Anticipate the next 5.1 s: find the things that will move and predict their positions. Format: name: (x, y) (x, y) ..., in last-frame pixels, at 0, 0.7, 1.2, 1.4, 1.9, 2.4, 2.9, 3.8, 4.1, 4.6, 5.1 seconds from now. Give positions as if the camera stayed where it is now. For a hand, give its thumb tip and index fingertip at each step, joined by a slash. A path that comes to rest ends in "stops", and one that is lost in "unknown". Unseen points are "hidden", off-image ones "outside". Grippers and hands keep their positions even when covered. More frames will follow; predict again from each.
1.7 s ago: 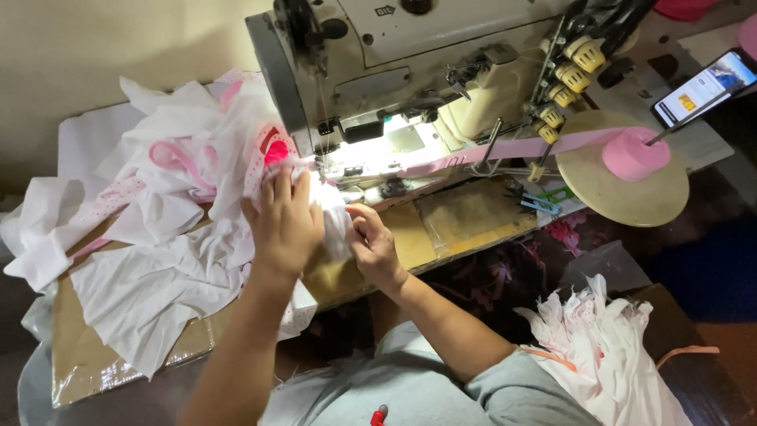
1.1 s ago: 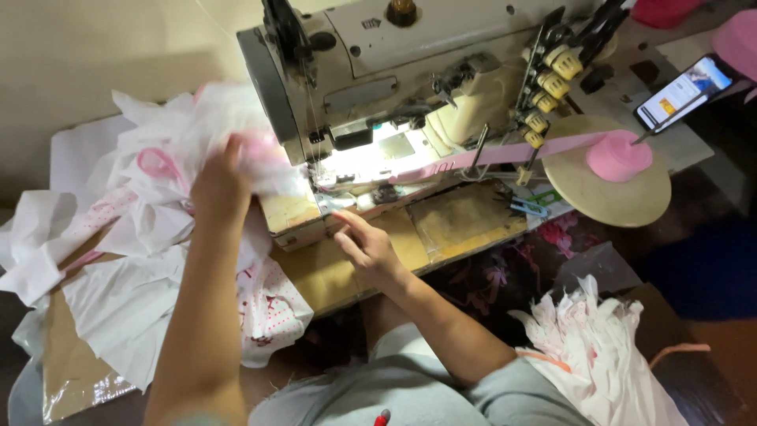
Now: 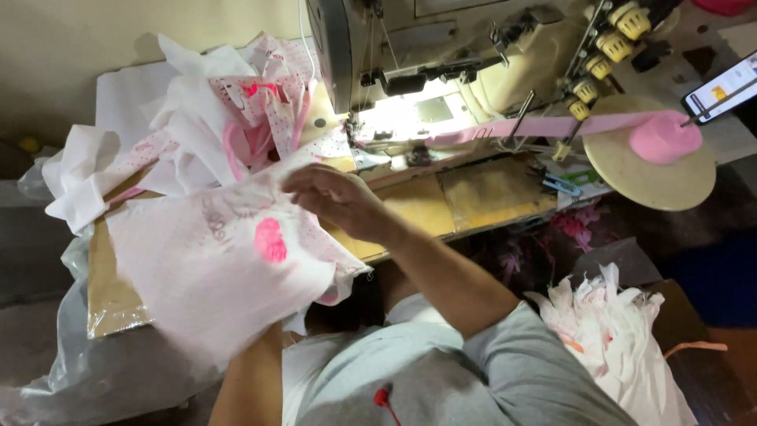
white baby garment with pink dots and heart: (237, 260) (315, 201) (329, 198) (337, 175) (342, 168) (340, 193) (331, 198) (284, 139) (254, 93) (250, 80) (250, 80)
white baby garment with pink dots and heart: (206, 227) (206, 227) (206, 227) (206, 227) (206, 227) (206, 227) (206, 227) (206, 227) (206, 227) (197, 203) (151, 319)
heap of white garments with pink trim: (183, 136) (183, 136) (183, 136) (183, 136) (183, 136) (183, 136) (183, 136) (183, 136) (164, 126) (168, 142) (168, 142)
left hand: (314, 277)/(318, 265) (345, 179)/(355, 155) (355, 165)/(346, 132) (355, 179)/(343, 165) (334, 155)/(333, 139) (296, 252)/(288, 235) (273, 234)/(298, 233) (279, 185)/(283, 164) (213, 161)/(217, 153) (219, 195)/(215, 173) (71, 242)/(85, 206)
right hand: (300, 202)/(283, 188) (365, 226)/(365, 226) (408, 205)/(408, 210) (399, 214)/(399, 217) (371, 212)/(375, 216) (378, 212)/(380, 191) (396, 229)/(391, 209) (373, 215)/(360, 200) (350, 232)/(338, 218) (308, 244)/(303, 219) (280, 280)/(270, 261)

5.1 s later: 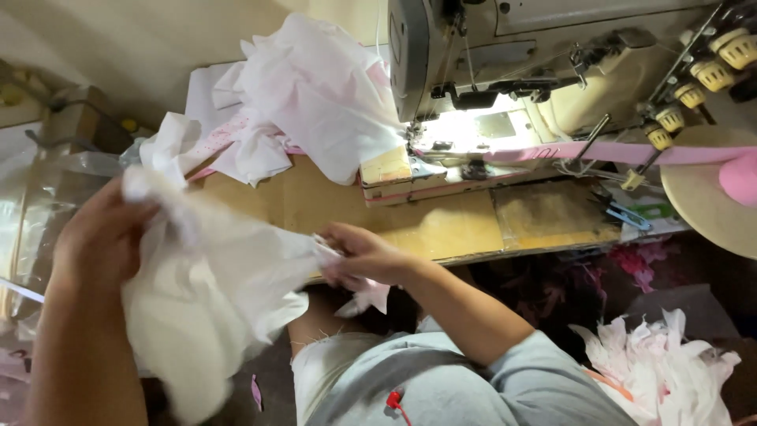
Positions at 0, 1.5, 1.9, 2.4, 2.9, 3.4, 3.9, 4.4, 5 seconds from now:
white baby garment with pink dots and heart: (225, 284) (421, 187) (448, 149) (443, 160) (453, 191) (449, 222) (433, 205) (433, 200) (420, 161)
left hand: (158, 211)/(171, 181) (364, 221)/(368, 213) (353, 136)/(351, 118) (392, 287)/(393, 282) (395, 259)/(402, 260) (397, 267)/(399, 258) (370, 280)/(388, 282) (401, 273)/(407, 257) (372, 155)/(368, 142)
right hand: (326, 269)/(319, 250) (431, 222)/(430, 228) (423, 190)/(421, 190) (439, 221)/(410, 194) (467, 246)/(459, 255) (477, 272)/(465, 280) (423, 242)/(416, 229) (433, 200)/(431, 200) (433, 207)/(430, 216)

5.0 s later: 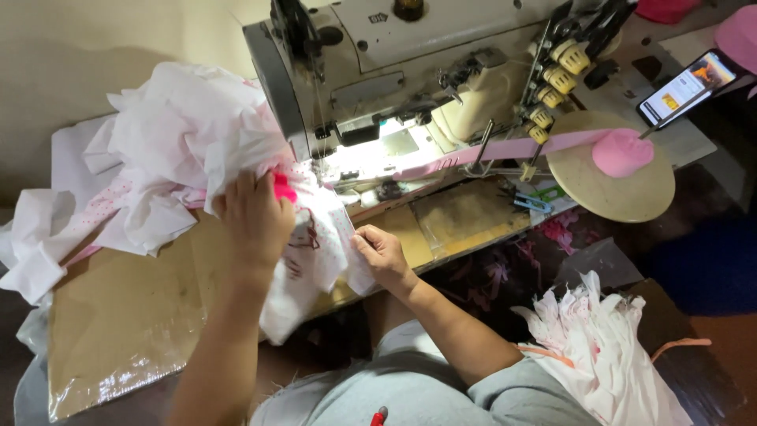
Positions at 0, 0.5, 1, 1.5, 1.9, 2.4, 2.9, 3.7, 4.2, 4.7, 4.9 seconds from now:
white baby garment with pink dots and heart: (302, 219) (269, 175) (245, 125) (303, 237) (291, 280) (225, 268) (283, 253) (299, 233) (295, 223) (277, 208) (250, 172)
left hand: (279, 195)/(272, 183) (305, 206)/(302, 181) (257, 139)/(252, 130) (307, 245)/(305, 219) (315, 344)/(316, 335) (233, 299)/(240, 312) (316, 228)/(321, 200) (332, 243)/(326, 203) (289, 167)/(278, 141) (284, 250)/(294, 243) (262, 201)/(268, 188)
right hand: (355, 234)/(354, 244) (344, 227)/(338, 207) (333, 218)/(325, 196) (321, 287)/(318, 277) (394, 256)/(379, 248) (286, 318)/(284, 295) (348, 259)/(350, 263) (373, 258)/(372, 263) (352, 249)/(351, 250) (347, 219)/(340, 205) (336, 205)/(330, 196)

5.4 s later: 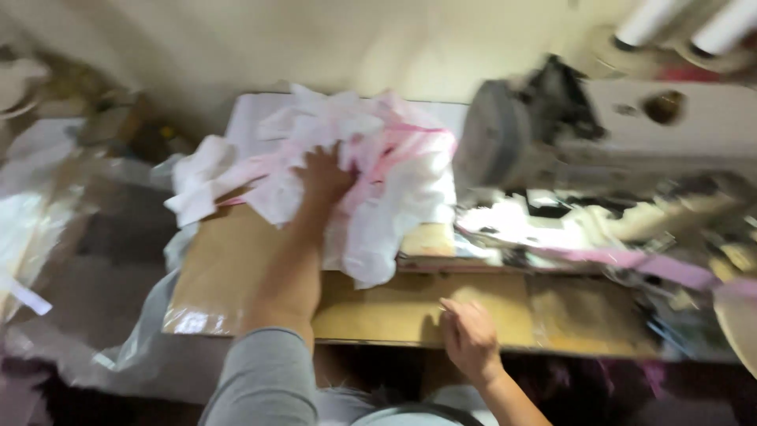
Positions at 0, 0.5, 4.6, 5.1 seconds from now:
white baby garment with pink dots and heart: (390, 189) (377, 209) hidden hidden
heap of white garments with pink trim: (296, 154) (274, 186) hidden hidden
stack of white printed garment pieces: hidden hidden outside (463, 387)
left hand: (355, 162)/(335, 142) (254, 184)/(252, 172) (534, 268)/(525, 232) outside/(401, 418)
right hand: (447, 314)/(442, 301) (439, 309)/(434, 302) outside (484, 374)/(488, 343)

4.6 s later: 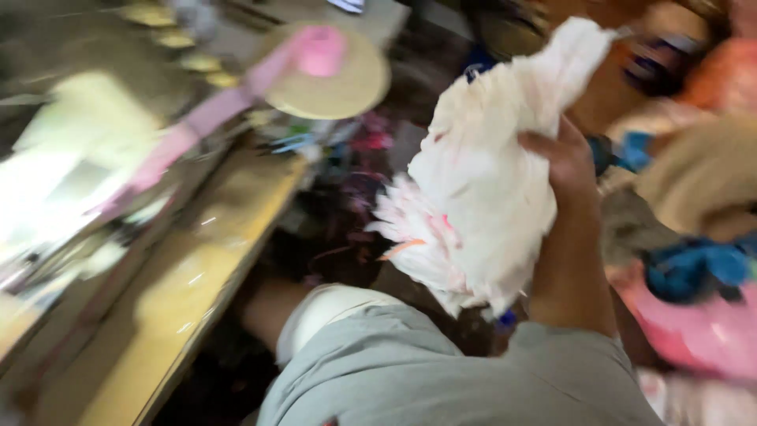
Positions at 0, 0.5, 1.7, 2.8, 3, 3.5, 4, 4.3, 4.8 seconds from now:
stack of white printed garment pieces: (497, 178) outside outside outside stops
left hand: (84, 272)/(48, 249) outside outside unknown
right hand: (519, 142)/(532, 114) outside/(73, 409) outside outside outside outside (139, 397)/(79, 401) (169, 357)/(114, 357) (100, 389)/(76, 382)

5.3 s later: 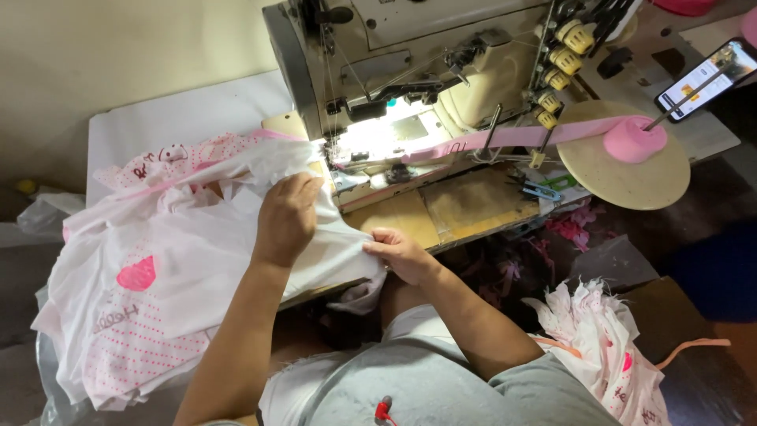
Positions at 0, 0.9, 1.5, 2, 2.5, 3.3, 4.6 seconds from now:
white baby garment with pink dots and heart: (305, 237) (308, 195) (327, 198) (337, 203) (336, 213) (342, 228) (333, 221)
left hand: (307, 191)/(320, 185) (287, 213)/(272, 205) (333, 267)/(345, 262) (321, 273)/(330, 265) (311, 278)/(321, 272) (314, 290)/(325, 289) (316, 285)/(323, 260)
right hand: (363, 245)/(366, 247) (364, 232)/(365, 239) (368, 235)/(353, 224) (389, 252)/(376, 253) (403, 261)/(388, 265) (434, 254)/(431, 261) (362, 220)/(358, 229)

